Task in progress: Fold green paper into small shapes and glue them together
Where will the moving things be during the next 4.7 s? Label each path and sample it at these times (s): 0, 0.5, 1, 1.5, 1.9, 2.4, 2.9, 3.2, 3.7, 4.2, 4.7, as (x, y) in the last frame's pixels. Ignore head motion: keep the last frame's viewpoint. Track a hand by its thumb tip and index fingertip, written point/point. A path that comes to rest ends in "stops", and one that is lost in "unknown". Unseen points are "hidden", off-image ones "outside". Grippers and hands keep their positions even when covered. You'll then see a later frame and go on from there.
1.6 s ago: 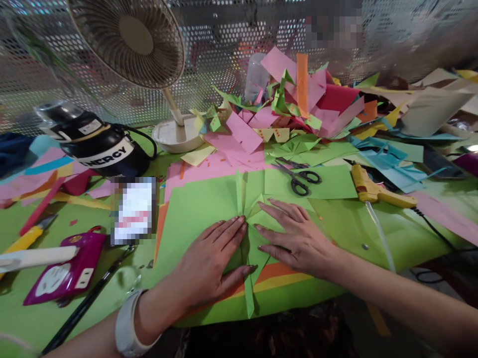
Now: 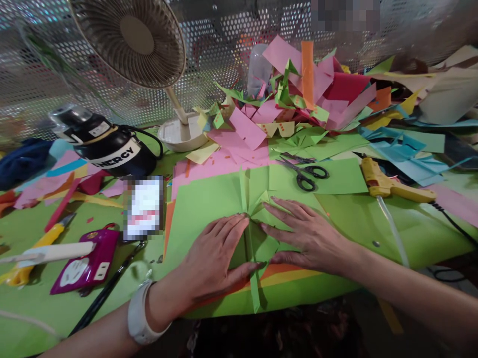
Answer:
folded green paper shape: (252, 228) (255, 227) (257, 229) (258, 230) (259, 230) (255, 229) (257, 228) (256, 228) (257, 228) (258, 225) (254, 198)
left hand: (259, 265)/(252, 221) (268, 268)/(256, 217) (272, 272)/(258, 217) (271, 273)/(259, 218) (271, 272)/(258, 220) (260, 216)/(239, 223) (263, 226)/(241, 228) (255, 222)/(238, 226) (264, 226)/(241, 232) (252, 220)/(237, 231) (234, 209)/(229, 212)
right hand: (273, 259)/(262, 227) (273, 258)/(261, 227) (262, 221)/(284, 235) (260, 230)/(285, 237) (273, 229)/(298, 239) (264, 225)/(286, 236) (263, 227)/(286, 236) (264, 225)/(286, 237) (264, 226)/(285, 237) (261, 229)/(287, 238) (270, 176)/(277, 181)

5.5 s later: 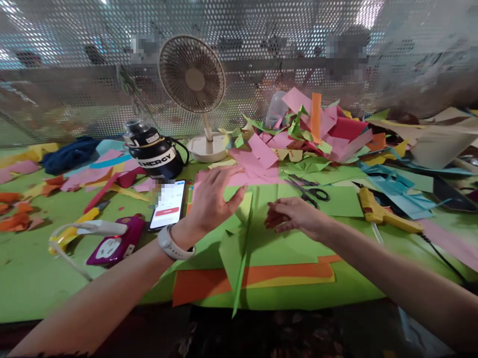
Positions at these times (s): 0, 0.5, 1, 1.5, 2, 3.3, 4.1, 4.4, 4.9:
folded green paper shape: (240, 244) (239, 240) (248, 234) (250, 233) (250, 231) (252, 223) stops
left hand: (245, 192)/(248, 178) (242, 213)/(237, 203) (248, 224)/(248, 205) (246, 224)/(253, 206) (252, 233)/(258, 213) (250, 228)/(257, 213) (253, 235)/(257, 211) (252, 234)/(257, 211) (256, 236)/(256, 210)
right hand: (266, 205)/(269, 216) (264, 224)/(259, 226) (254, 283)/(248, 230) (255, 282)/(249, 233) (256, 290)/(250, 240) (255, 228)/(264, 241) (255, 232)/(266, 242) (254, 231)/(265, 240) (255, 243)/(260, 248)

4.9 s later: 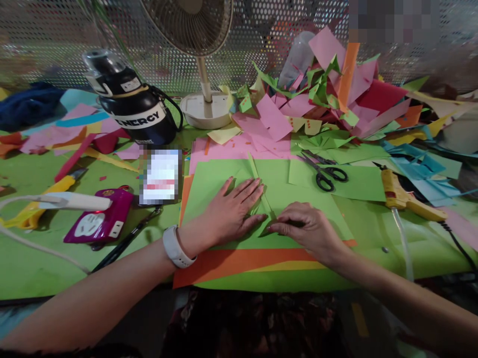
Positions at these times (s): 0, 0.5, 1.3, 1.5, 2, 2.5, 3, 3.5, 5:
folded green paper shape: (264, 206) (263, 206) (261, 205) (261, 205) (261, 204) (261, 204) (259, 203) (253, 193) (256, 198)
left hand: (265, 218)/(264, 189) (263, 218)/(264, 189) (267, 223)/(266, 189) (266, 222)/(266, 189) (268, 222)/(265, 189) (268, 223)/(265, 189) (268, 224)/(264, 190) (267, 230)/(264, 217) (269, 261)/(271, 225)
right hand: (267, 227)/(270, 231) (267, 215)/(273, 210) (270, 208)/(274, 212) (270, 208)/(275, 211) (271, 208)/(274, 211) (268, 207)/(271, 205) (270, 209)/(264, 209) (275, 210)/(266, 211) (271, 224)/(289, 227)

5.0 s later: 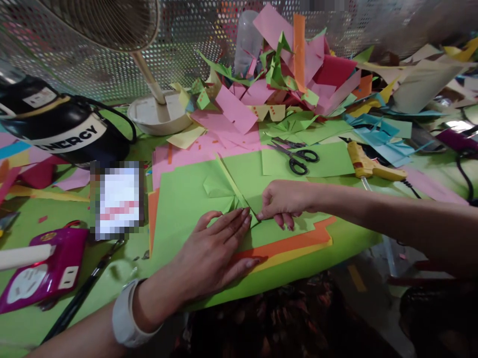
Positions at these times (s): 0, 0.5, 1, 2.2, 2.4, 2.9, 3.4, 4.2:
left hand: (255, 262)/(253, 222) (255, 261)/(253, 222) (254, 261)/(254, 223) (260, 262)/(253, 221) (259, 263)/(253, 220) (259, 263)/(253, 221) (258, 262)/(252, 221) (255, 240)/(246, 218)
right hand: (253, 222)/(271, 220) (254, 223)/(278, 215) (259, 229)/(280, 217) (246, 223)/(280, 228) (246, 222)/(278, 229) (247, 222)/(279, 229) (248, 224)/(279, 229) (250, 227)/(280, 227)

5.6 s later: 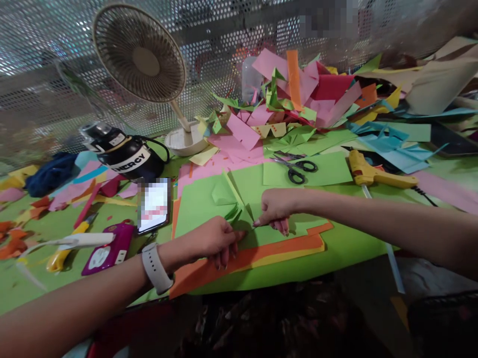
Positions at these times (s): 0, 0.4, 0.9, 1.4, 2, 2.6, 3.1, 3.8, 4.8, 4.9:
folded green paper shape: (238, 207) (237, 209) (235, 209) (233, 205) (221, 190) (217, 162) (252, 190) (251, 205) (243, 199) (243, 199)
left hand: (254, 233)/(234, 258) (252, 237)/(231, 262) (245, 239)/(230, 267) (243, 241)/(227, 269) (210, 217)/(196, 233) (242, 167)/(252, 172) (259, 194)/(248, 206) (246, 227)/(249, 204) (248, 240)/(246, 205) (248, 240)/(245, 204)
right hand: (248, 232)/(273, 229) (248, 232)/(274, 228) (247, 237)/(274, 232) (250, 203)/(259, 206) (236, 174)/(238, 178) (259, 178)/(256, 189) (270, 226)/(248, 223) (270, 230)/(247, 235) (249, 210)/(252, 213) (249, 211)/(251, 211)

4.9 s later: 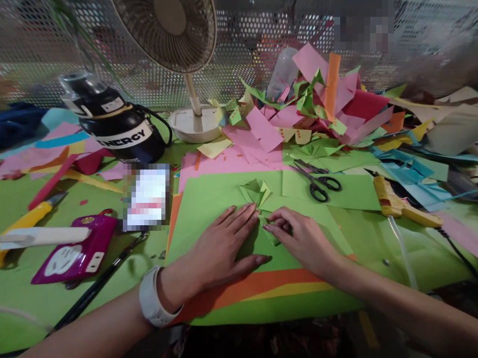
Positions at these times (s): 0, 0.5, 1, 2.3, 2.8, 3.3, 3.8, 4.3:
left hand: (266, 262)/(262, 216) (265, 261)/(261, 215) (260, 255)/(260, 218) (261, 256)/(263, 219) (262, 256)/(264, 219) (264, 254)/(263, 221) (262, 253)/(263, 222) (257, 263)/(261, 230)
right hand: (267, 226)/(269, 225) (266, 226)/(267, 219) (266, 224)/(263, 213) (266, 223)/(264, 216) (264, 223)/(263, 213) (279, 237)/(267, 226) (266, 224)/(279, 220) (263, 229)/(276, 222)

